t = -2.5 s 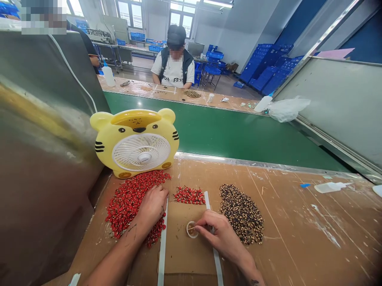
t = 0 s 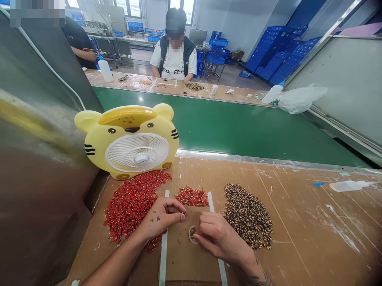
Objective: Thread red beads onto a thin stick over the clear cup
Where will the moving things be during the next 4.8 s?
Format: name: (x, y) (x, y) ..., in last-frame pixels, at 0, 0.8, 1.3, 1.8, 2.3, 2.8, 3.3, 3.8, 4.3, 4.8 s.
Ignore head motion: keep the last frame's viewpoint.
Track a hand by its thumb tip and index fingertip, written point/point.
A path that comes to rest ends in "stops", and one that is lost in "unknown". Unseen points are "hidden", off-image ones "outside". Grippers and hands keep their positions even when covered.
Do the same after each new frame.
thin wooden stick: (193, 234) (194, 216) (195, 216) (195, 235) stops
small black and gold piece: hidden hidden hidden hidden hidden (225, 206) (189, 211) (188, 213) (188, 213) (189, 217)
right hand: (196, 230)/(206, 242) (203, 214)/(205, 223) (204, 214)/(209, 225) (211, 218)/(214, 225) (228, 211)/(224, 215) (226, 207)/(224, 210) (193, 213)/(190, 215) (192, 216)/(188, 217) (191, 216)/(188, 216) (193, 218)/(192, 223)

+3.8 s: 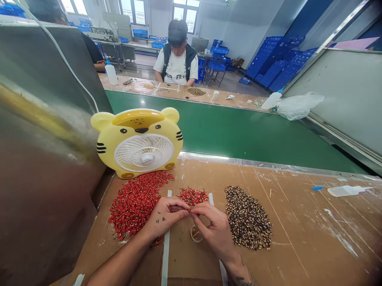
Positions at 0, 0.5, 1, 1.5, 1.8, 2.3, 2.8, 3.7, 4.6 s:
small red bead: (189, 211) (189, 211) (190, 214) (210, 198) (210, 198) hidden hidden hidden hidden
left hand: (190, 213)/(191, 211) (190, 213)/(192, 212) (186, 216)/(193, 217) (168, 197)/(174, 193) (162, 195)/(165, 199) (167, 197)/(170, 201) (168, 192)/(174, 192) (185, 211)/(185, 209) (185, 210)/(187, 208)
right hand: (195, 214)/(190, 215) (194, 214)/(190, 214) (195, 216)/(194, 221) (213, 199)/(211, 200) (212, 200)/(209, 201) (213, 200)/(210, 200) (199, 226)/(202, 232) (198, 228)/(204, 237) (198, 226)/(206, 237)

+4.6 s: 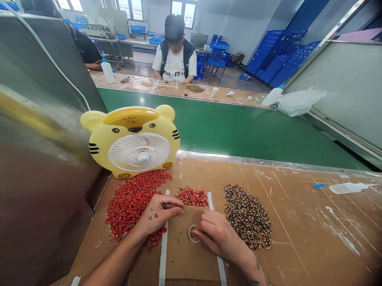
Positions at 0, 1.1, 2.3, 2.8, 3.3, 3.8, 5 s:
thin wooden stick: (193, 232) (195, 214) (197, 234) stops
small black and gold piece: hidden hidden hidden hidden hidden (221, 210) (187, 208)
right hand: (196, 226)/(204, 237) (204, 212)/(205, 220) (232, 210)/(226, 209) (223, 213)/(223, 220) (226, 214)/(221, 218) (225, 210)/(223, 215) (189, 211)/(184, 209)

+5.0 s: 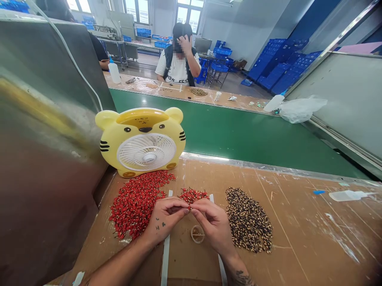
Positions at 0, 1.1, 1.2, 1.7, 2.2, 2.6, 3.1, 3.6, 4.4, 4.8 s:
thin wooden stick: (199, 234) (199, 234) (199, 234) (199, 234) (197, 234) (197, 231) (198, 235) (198, 214) (200, 237) (200, 237)
small red bead: (189, 208) (205, 196) (207, 195) hidden hidden hidden hidden hidden hidden hidden
left hand: (188, 210)/(190, 208) (169, 207)/(169, 215) (169, 206)/(168, 215) (171, 208)/(173, 213) (185, 210)/(185, 208) (187, 210)/(187, 208) (189, 215)/(190, 213) stops
right hand: (193, 211)/(188, 209) (207, 196)/(204, 197) (210, 196)/(206, 196) (206, 232)/(204, 231) (201, 235)/(201, 238) (201, 230)/(202, 236) (203, 232)/(206, 240) (208, 213)/(208, 220) (226, 210)/(223, 211) (230, 209)/(226, 212)

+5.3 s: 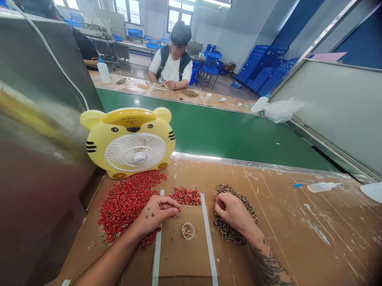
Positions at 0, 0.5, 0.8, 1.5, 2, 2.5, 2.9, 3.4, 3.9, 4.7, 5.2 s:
thin wooden stick: (190, 234) (190, 234) (190, 234) (190, 234) (190, 234) (190, 234) (190, 234) (190, 233) (186, 231) (186, 231) (188, 207)
small red bead: (179, 210) (178, 208) (178, 207) (179, 205) (178, 205) (190, 196) (196, 192) hidden hidden hidden hidden
small black and gold piece: hidden (200, 186) (198, 185) (180, 203) (179, 204) hidden hidden hidden hidden hidden hidden
left hand: (179, 212)/(180, 209) (180, 210)/(179, 208) (179, 209)/(178, 207) (178, 207)/(179, 207) (177, 207)/(178, 207) (173, 202)/(177, 193) (155, 196)/(160, 195) (158, 195)/(160, 197) (164, 196)/(168, 197) (176, 206)/(176, 202) (180, 210)/(180, 207)
right hand: (219, 204)/(219, 209) (206, 189)/(200, 188) (201, 185)/(198, 190) (184, 204)/(182, 206) (181, 206)/(177, 207) (193, 197)/(190, 199) (198, 192)/(195, 194) (194, 236)/(192, 235) (187, 229)/(189, 234) (190, 225)/(195, 235) (197, 203)/(197, 212)

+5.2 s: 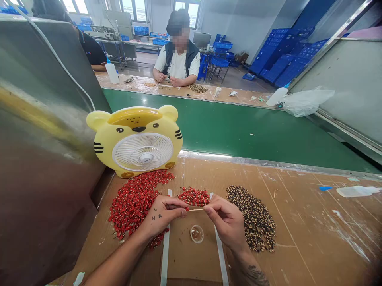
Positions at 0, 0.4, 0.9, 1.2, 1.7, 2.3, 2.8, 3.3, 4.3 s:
thin wooden stick: (196, 209) (197, 209) (199, 236) stops
small black and gold piece: hidden hidden hidden hidden hidden (192, 179) (191, 200) (186, 203) hidden
left hand: (188, 212)/(189, 209) (188, 214)/(190, 211) (188, 214)/(189, 210) (187, 214)/(189, 210) (187, 213)/(188, 210) (185, 208)/(185, 205) (185, 206)/(184, 203) (185, 207)/(185, 204) (176, 195)/(184, 195)
right hand: (206, 206)/(206, 216) (206, 205)/(207, 216) (225, 203)/(222, 207) (230, 200)/(226, 204) (227, 199)/(225, 202) (196, 180)/(196, 185) (193, 200)/(192, 202) (186, 204)/(186, 207) (207, 194)/(202, 192)

